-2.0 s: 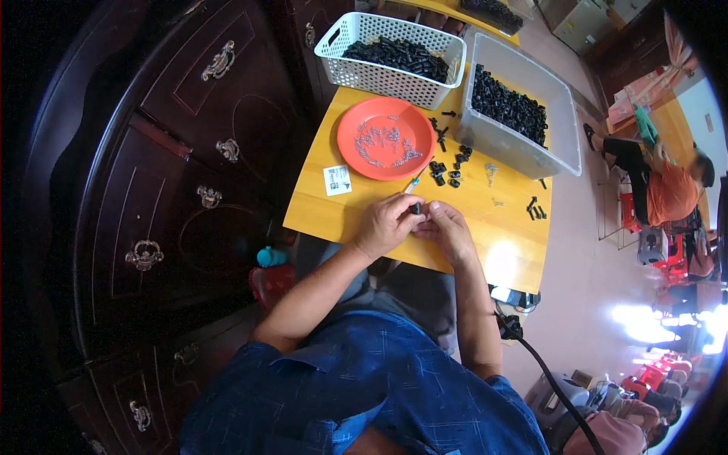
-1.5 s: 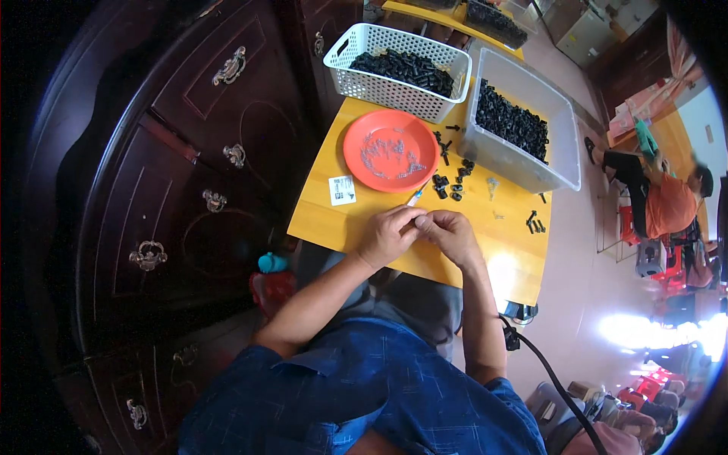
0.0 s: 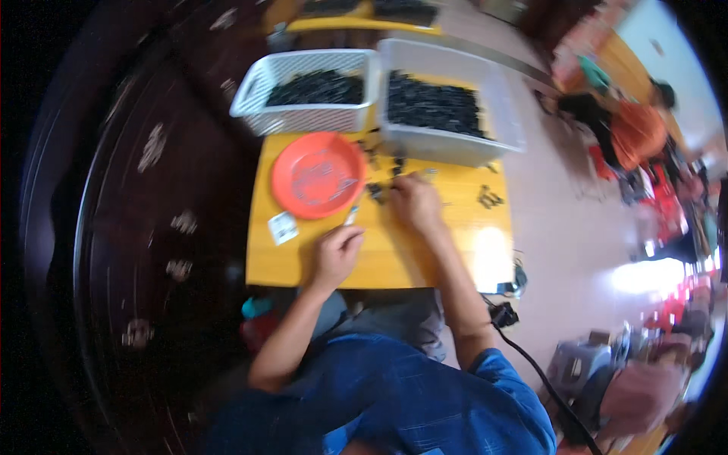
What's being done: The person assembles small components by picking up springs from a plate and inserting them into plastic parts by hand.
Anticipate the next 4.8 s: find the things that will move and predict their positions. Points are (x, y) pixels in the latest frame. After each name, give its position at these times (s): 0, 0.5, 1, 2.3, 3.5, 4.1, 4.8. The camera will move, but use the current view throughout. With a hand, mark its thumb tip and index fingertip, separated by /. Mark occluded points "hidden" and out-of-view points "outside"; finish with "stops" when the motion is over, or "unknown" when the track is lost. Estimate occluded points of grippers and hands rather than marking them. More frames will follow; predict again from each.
right hand: (392, 192)/(395, 189) (384, 195)/(389, 190) (365, 242)/(367, 238) (390, 232)/(389, 233) (445, 203)/(450, 203) (447, 204)/(449, 198) (399, 244)/(399, 241)

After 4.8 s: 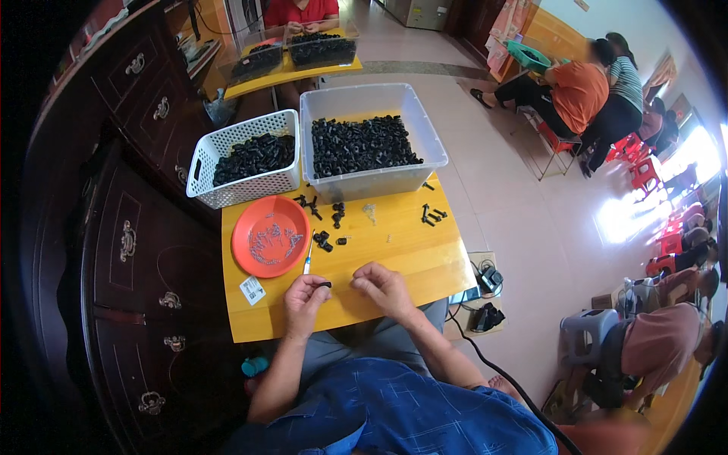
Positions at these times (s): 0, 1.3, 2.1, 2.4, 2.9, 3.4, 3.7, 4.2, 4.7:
black plastic housing: (325, 284) (344, 300) (347, 304) (347, 303) (341, 299) (341, 301) (342, 301) (335, 301) (335, 298)
left hand: (324, 288)/(322, 281) (344, 303)/(342, 297) (350, 309)/(349, 301) (346, 306)/(344, 300) (340, 304)/(340, 299) (341, 305)/(340, 298) (342, 305)/(340, 299) (336, 304)/(334, 297) (334, 300)/(334, 294)
right hand: (357, 281)/(357, 278) (351, 299)/(352, 298) (349, 304)/(357, 308) (368, 278)/(368, 281) (358, 242)/(358, 236) (342, 223)/(346, 219) (340, 225)/(344, 220) (342, 227)/(343, 226) (347, 289)/(348, 285)

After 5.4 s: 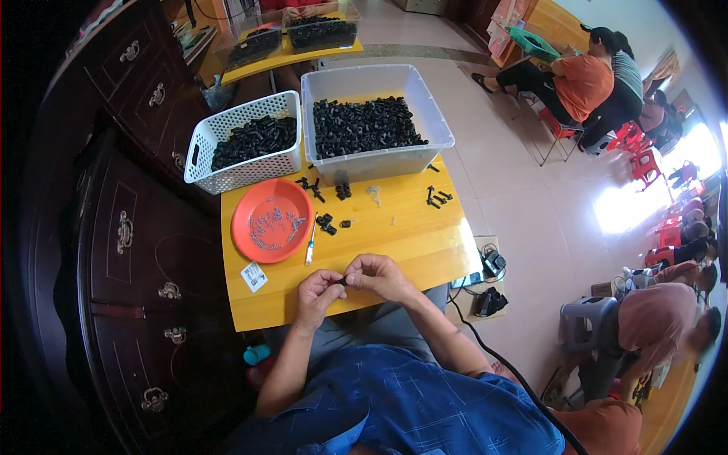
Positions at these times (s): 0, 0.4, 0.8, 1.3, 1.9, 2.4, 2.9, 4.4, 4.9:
black plastic housing: (340, 281) (342, 282) (347, 279) (350, 281) (349, 283) (346, 271) (348, 271) hidden (355, 244)
small black plastic cap: (346, 280) (346, 281) (351, 279) (352, 280) (352, 283) (350, 271) (352, 271) hidden (355, 241)
left hand: (340, 287)/(340, 279) (340, 287)/(340, 280) (344, 284)/(343, 277) (346, 285)/(345, 279) (347, 287)/(348, 281) (351, 277)/(350, 262) (353, 271)/(354, 256) (353, 264)/(356, 250) (351, 285)/(344, 270)
right hand: (349, 279)/(348, 277) (351, 281)/(349, 279) (359, 275)/(355, 275) (359, 278)/(361, 275) (355, 285)/(357, 283) (351, 277)/(352, 276) (357, 262)/(348, 268) (357, 262)/(345, 273) (360, 243)/(348, 244)

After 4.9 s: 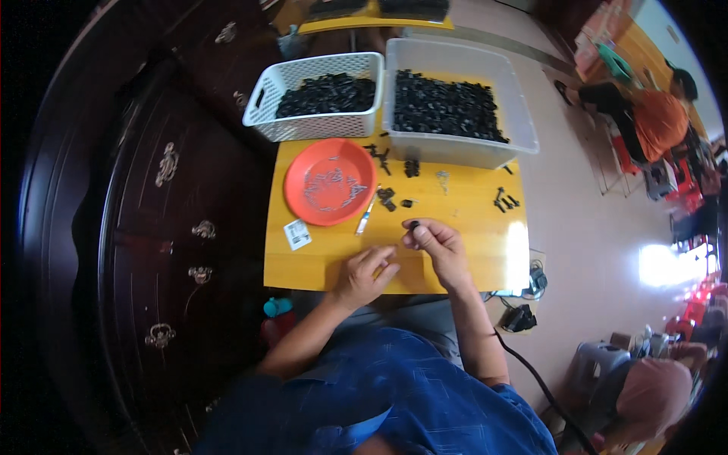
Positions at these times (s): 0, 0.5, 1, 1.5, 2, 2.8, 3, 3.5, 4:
black plastic housing: (413, 227) (349, 89) hidden hidden hidden hidden hidden hidden hidden
small black plastic cap: (415, 225) (351, 86) hidden hidden hidden hidden hidden hidden hidden
small metal spring: hidden hidden hidden hidden hidden (340, 160) (376, 213) (378, 257) hidden
left hand: (397, 267)/(393, 250) (389, 267)/(390, 259) (389, 267)/(391, 261) (382, 263)/(384, 257) (382, 260)/(382, 255) (378, 258)/(377, 254) (373, 258)/(373, 252) (377, 264)/(378, 254) (377, 260)/(376, 259)
right hand: (419, 229)/(406, 225) (354, 99)/(363, 85) (361, 179)/(361, 178) (354, 183)/(356, 178) (349, 182)/(350, 175) (351, 189)/(351, 179) (377, 220)/(381, 214) (383, 259)/(390, 252) (430, 227)/(431, 224)

